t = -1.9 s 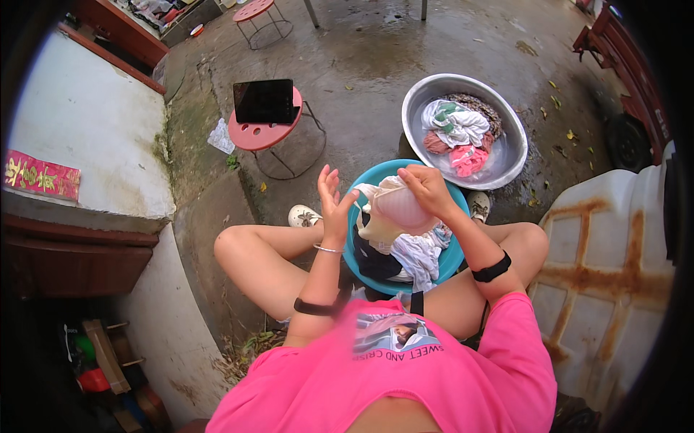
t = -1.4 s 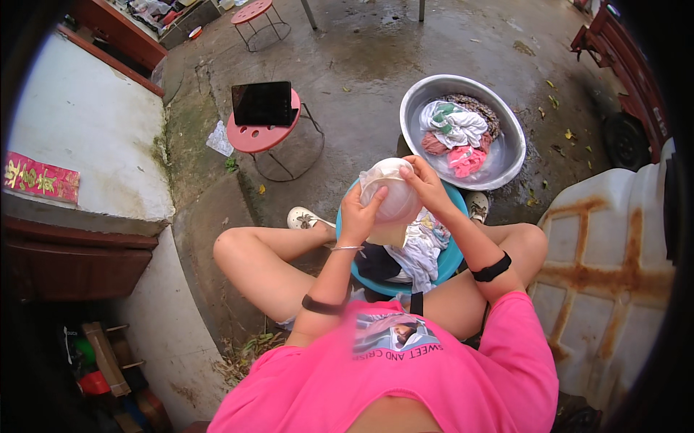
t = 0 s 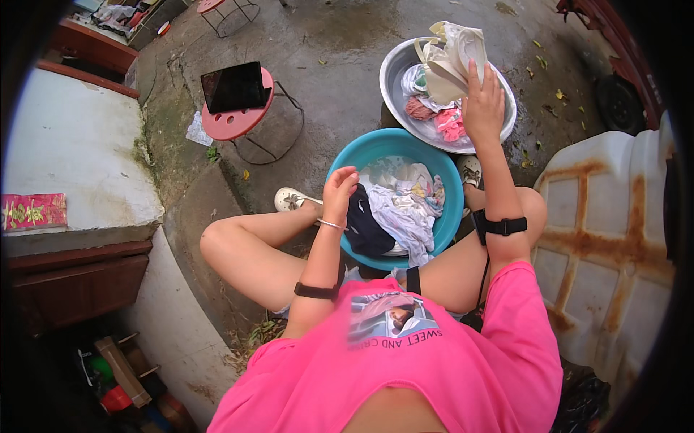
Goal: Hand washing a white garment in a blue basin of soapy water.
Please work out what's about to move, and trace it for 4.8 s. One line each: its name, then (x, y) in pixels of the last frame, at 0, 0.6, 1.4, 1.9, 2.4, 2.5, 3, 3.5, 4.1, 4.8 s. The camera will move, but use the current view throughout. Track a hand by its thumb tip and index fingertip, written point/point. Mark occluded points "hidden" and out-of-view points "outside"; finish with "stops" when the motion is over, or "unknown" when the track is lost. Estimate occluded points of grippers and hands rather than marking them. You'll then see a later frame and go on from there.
cream white bra: (452, 63) (443, 90) stops
white printed T-shirt: (402, 221) (395, 213) (378, 169) (379, 164) (379, 160) (380, 158) (377, 166) (380, 197) (387, 181) (385, 180)
left hand: (354, 172)/(353, 166) (353, 174)/(355, 167) (365, 167)/(365, 146) (363, 178)/(355, 157) (368, 170)/(368, 162) (375, 176)/(371, 168) (363, 169)/(369, 146) (374, 204)/(380, 188) (374, 173)/(373, 177) (385, 195)/(376, 176)
right hand: (459, 102)/(463, 76) (401, 224)/(403, 219) (407, 221)/(402, 208) (398, 141)/(402, 141) (406, 189)/(406, 177) (409, 197)/(410, 186) (386, 200)/(391, 183) (389, 195)/(393, 185) (400, 162)/(404, 180) (406, 182)/(407, 173)

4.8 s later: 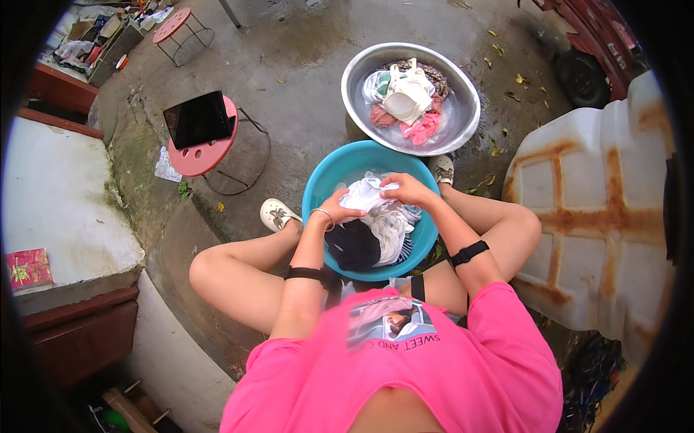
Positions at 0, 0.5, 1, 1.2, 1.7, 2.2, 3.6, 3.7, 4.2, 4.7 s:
white printed T-shirt: (364, 196) (376, 189) (367, 209) (361, 212) (371, 195) (368, 194) (399, 199) (402, 204) (396, 207) (400, 211)
left hand: (364, 210)/(352, 191) (349, 180)/(342, 173) (361, 185)/(363, 194) (361, 185)/(366, 198) (348, 173)/(354, 169) (391, 204)/(388, 177) (387, 209)/(389, 197) (395, 213)/(396, 201) (361, 187)/(354, 187) (357, 186)/(355, 178)
right hand: (383, 194)/(383, 184) (396, 175)/(398, 174) (380, 178)/(382, 182) (368, 192)/(374, 194) (398, 207)/(401, 202) (386, 174)/(389, 171) (378, 197)/(381, 184) (376, 200)/(379, 186) (362, 209)/(361, 187) (386, 217)/(382, 193)

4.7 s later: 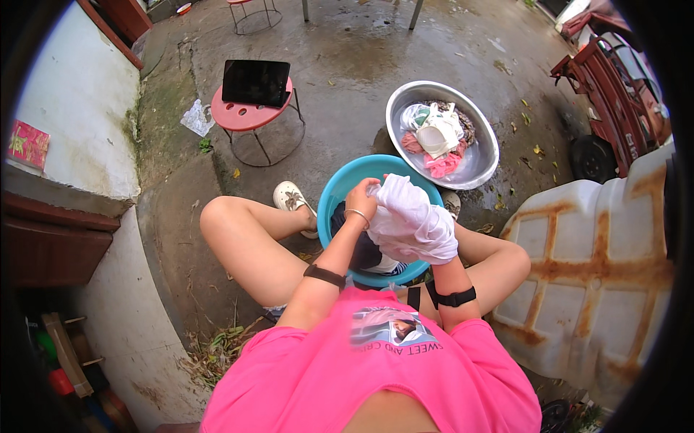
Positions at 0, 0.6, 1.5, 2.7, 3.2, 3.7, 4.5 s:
white printed T-shirt: (411, 221) (408, 225) (408, 206) (399, 187) (386, 196) (396, 202) (374, 201)
left hand: (377, 191)/(377, 183) (374, 176)/(370, 179) (408, 232)/(402, 198) (367, 174)/(377, 171) (395, 204)/(400, 194) (416, 231)/(421, 210) (345, 169)/(349, 169)
right hand: (399, 222)/(402, 199) (392, 229)/(396, 199) (384, 210)/(386, 196) (431, 185)/(440, 170) (390, 209)/(385, 198) (377, 194)/(374, 182) (438, 219)/(437, 216)

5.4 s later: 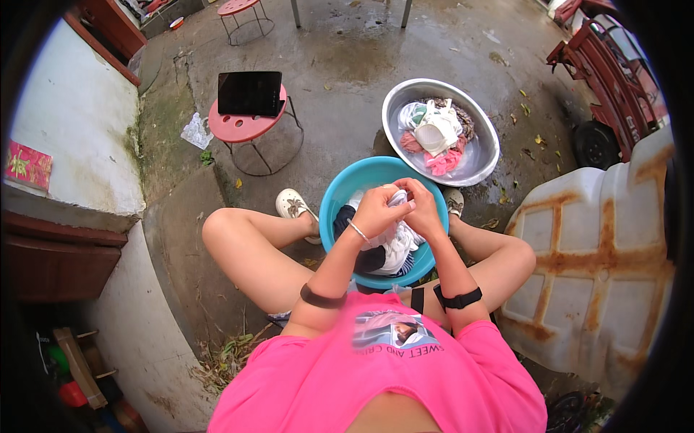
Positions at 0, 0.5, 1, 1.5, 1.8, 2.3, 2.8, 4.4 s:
white printed T-shirt: (393, 211) (382, 223) (384, 210) (400, 204) (373, 212) (378, 212) (387, 211) (391, 214)
left hand: (413, 205)/(403, 209) (402, 220)/(401, 219) (394, 215)/(386, 188) (405, 222)/(401, 219) (378, 223)/(372, 229) (375, 213)/(369, 216) (393, 207)/(390, 208) (386, 209)/(384, 210)
right hand: (399, 200)/(397, 182) (391, 212)/(386, 198) (403, 198)/(395, 200) (392, 174)/(396, 178) (419, 189)/(422, 187) (439, 121)/(430, 126) (537, 268)/(531, 262) unknown

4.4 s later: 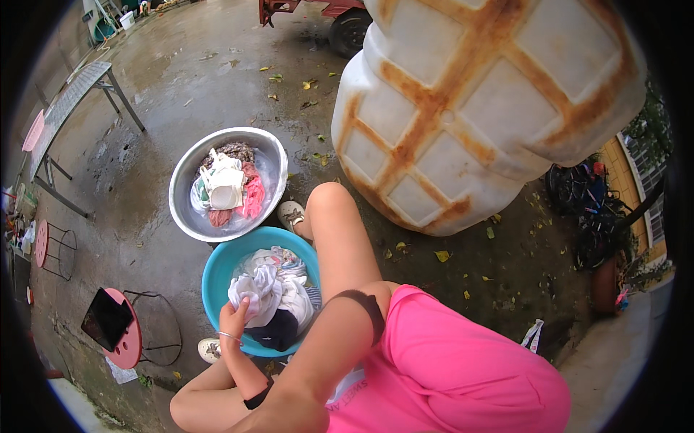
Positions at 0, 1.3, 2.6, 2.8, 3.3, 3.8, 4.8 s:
white printed T-shirt: (258, 293) (235, 304) (230, 309) (211, 294) (224, 295) (247, 299) (212, 283)
left hand: (250, 296)/(253, 296) (205, 303)/(213, 286) (208, 306)/(204, 288) (201, 298)/(187, 280) (209, 293)/(174, 299) (232, 313)/(225, 318) (193, 321)/(190, 318)

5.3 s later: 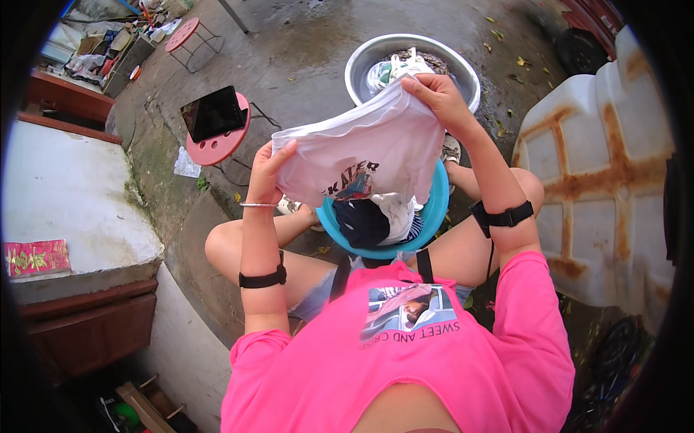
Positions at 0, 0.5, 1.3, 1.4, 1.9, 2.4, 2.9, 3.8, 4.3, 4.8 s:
white printed T-shirt: (363, 149) (339, 157) (360, 154) (357, 157) (339, 185) (346, 189) (365, 165) (341, 175) stops
right hand: (406, 80)/(401, 93) (389, 124)/(401, 118) (411, 102)/(413, 99) (412, 101)/(415, 99) (354, 153)/(353, 147) (354, 164)/(348, 154) (409, 116)/(402, 118) (419, 192)/(434, 200) (374, 202)/(396, 202) (410, 209)/(410, 212)

